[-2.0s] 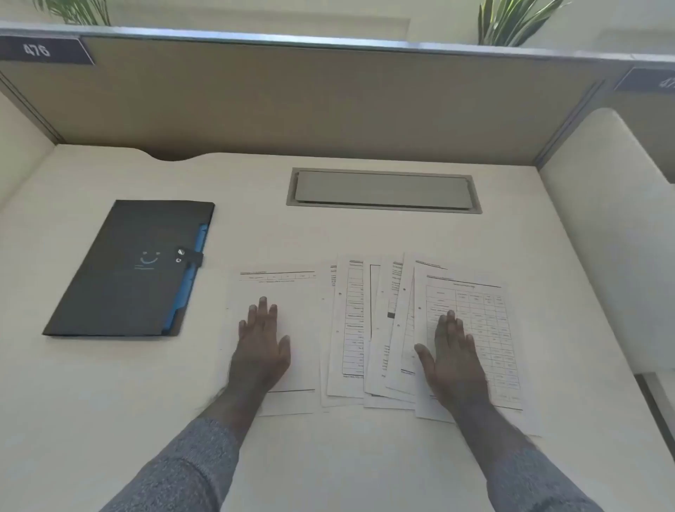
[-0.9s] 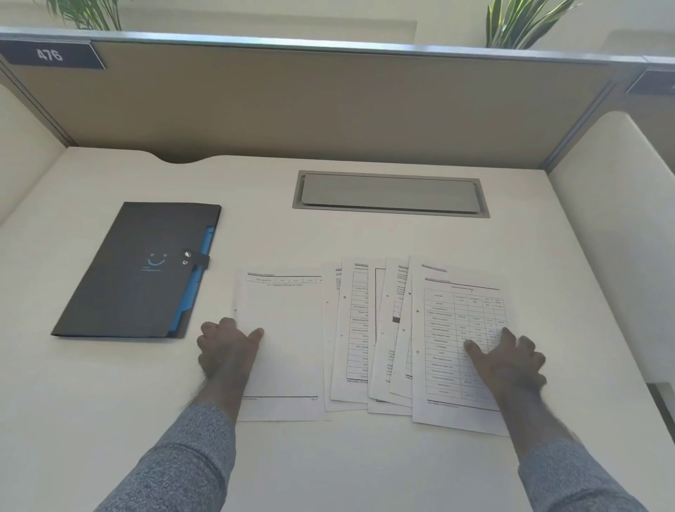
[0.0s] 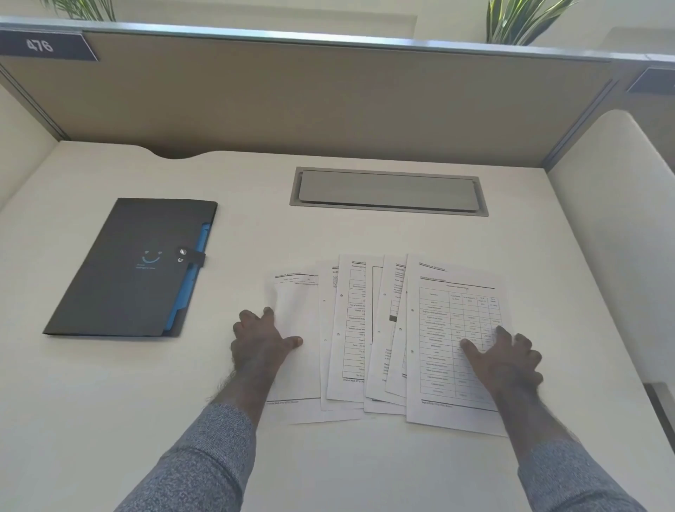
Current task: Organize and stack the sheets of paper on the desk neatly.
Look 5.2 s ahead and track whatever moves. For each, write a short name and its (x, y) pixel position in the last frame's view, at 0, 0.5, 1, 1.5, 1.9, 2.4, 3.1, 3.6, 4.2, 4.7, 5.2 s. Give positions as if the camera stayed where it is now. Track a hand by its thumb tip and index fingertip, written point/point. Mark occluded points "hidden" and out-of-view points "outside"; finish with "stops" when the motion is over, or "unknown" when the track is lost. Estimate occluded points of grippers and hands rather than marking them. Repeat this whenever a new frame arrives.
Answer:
stack of printed white paper sheets: (386, 340) (393, 339) (401, 343) (387, 327) (383, 269) (367, 269) (366, 265) (366, 270) (366, 265) (365, 261) (356, 268)
left hand: (300, 337)/(266, 313) (332, 324)/(293, 293) (365, 332)/(352, 314) (359, 327)/(357, 307) (339, 273)/(340, 256) (321, 266)/(324, 245) (318, 264)/(324, 247) (322, 266)/(328, 248) (306, 218)/(311, 191) (310, 258)/(322, 245) (303, 258)/(314, 248)
right hand: (465, 341)/(500, 332) (455, 338)/(486, 326) (431, 341)/(452, 321) (419, 323)/(440, 302) (419, 287)/(417, 276) (407, 277)/(408, 263) (398, 280)/(397, 275) (400, 283)/(398, 276) (398, 281)/(395, 271) (397, 277)/(395, 271) (391, 269)/(385, 265)

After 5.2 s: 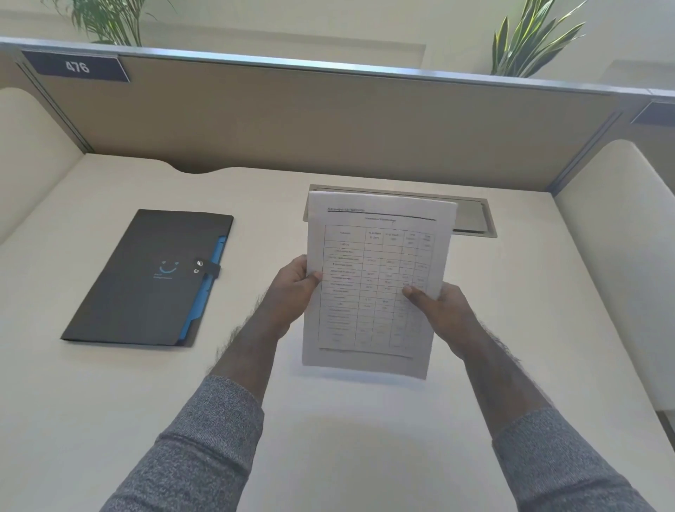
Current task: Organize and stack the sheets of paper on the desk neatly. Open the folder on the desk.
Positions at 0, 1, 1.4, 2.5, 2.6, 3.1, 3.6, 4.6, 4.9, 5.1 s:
stack of printed white paper sheets: (373, 285) (324, 337) (293, 327) stops
black accordion folder with blue dividers: (155, 273) (155, 273) (151, 271) (176, 293) (181, 298) (192, 298) (202, 280) (207, 278) (215, 278) (220, 280)
left hand: (320, 273)/(331, 265) (271, 315)/(277, 307) (197, 266)/(180, 266) (228, 296)/(226, 312) (237, 299)/(235, 315) (244, 280)/(243, 295) (221, 271)/(217, 261) (143, 256)/(164, 260) (197, 257)/(177, 249) (190, 265)/(184, 248)
right hand: (405, 287)/(399, 283) (389, 333)/(387, 326) (371, 321)/(361, 311) (242, 319)/(266, 296) (237, 319)/(265, 301) (258, 295)/(249, 300) (246, 262)/(232, 267) (302, 263)/(299, 248) (305, 268)/(306, 252) (308, 269)/(309, 254)

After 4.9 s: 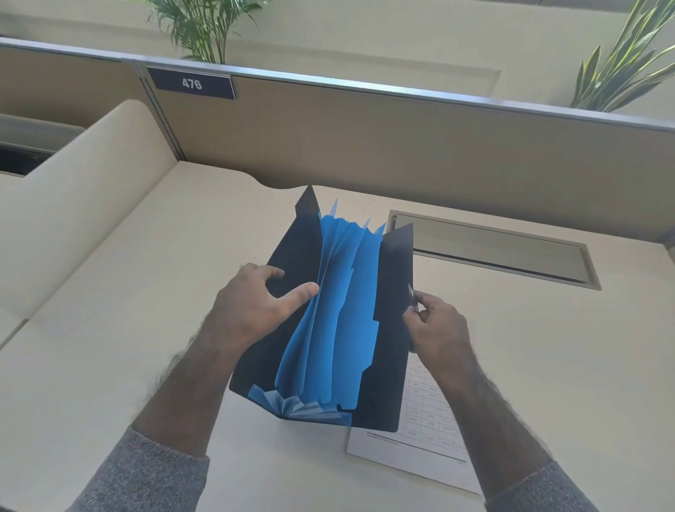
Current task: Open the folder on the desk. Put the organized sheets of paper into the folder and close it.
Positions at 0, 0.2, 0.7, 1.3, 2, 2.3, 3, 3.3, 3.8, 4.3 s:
stack of printed white paper sheets: (424, 395) (424, 395) (424, 395) (424, 395) (420, 386) (420, 384) (422, 388) (497, 355) (456, 329) (387, 308)
black accordion folder with blue dividers: (331, 315) (334, 316) (342, 322) (341, 322) (342, 323) (339, 323) (332, 320) (333, 319) (333, 324) (329, 328)
left hand: (313, 289)/(283, 274) (301, 294)/(290, 273) (326, 308)/(311, 282) (347, 336)/(307, 291) (345, 327)/(308, 287) (343, 324)/(308, 283) (330, 316)/(303, 279) (296, 307)/(306, 276) (310, 312)/(324, 280) (323, 315)/(333, 281)
right hand: (411, 308)/(408, 290) (413, 310)/(410, 292) (406, 311)/(402, 294) (429, 379)/(479, 372) (426, 379)/(478, 376) (426, 379)/(476, 375) (448, 379)/(459, 372) (531, 352)/(532, 346) (476, 298)/(468, 289) (416, 281)/(423, 265)

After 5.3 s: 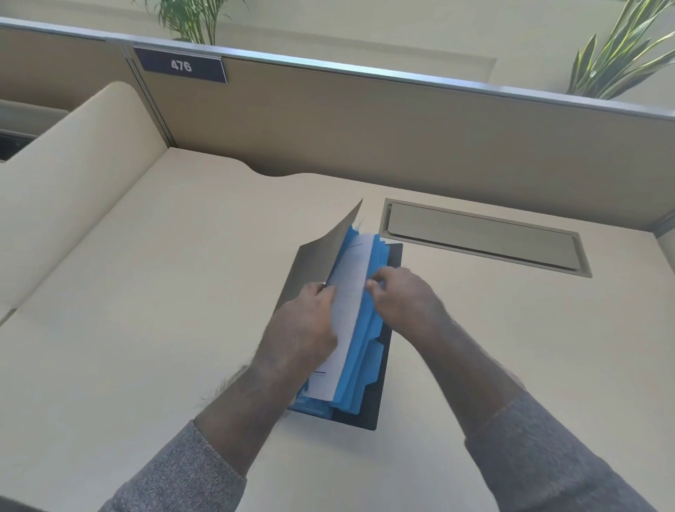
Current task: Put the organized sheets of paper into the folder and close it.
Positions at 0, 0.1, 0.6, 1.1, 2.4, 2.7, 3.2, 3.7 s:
black accordion folder with blue dividers: (332, 322) (329, 327) (321, 336) (320, 339) (324, 340) (327, 336) (292, 265) (291, 259)
left hand: (320, 316)/(333, 284) (329, 320)/(339, 285) (352, 359)/(357, 314) (348, 370)/(354, 361) (261, 337)/(245, 339) (257, 329)/(258, 336) (225, 278)/(238, 274) (227, 277)/(238, 275)
right hand: (370, 278)/(374, 287) (380, 301)/(385, 293) (383, 362)/(373, 338) (377, 347)/(374, 345) (366, 361)/(376, 361) (365, 359)/(377, 338) (336, 297)/(335, 284) (329, 286)/(333, 275)

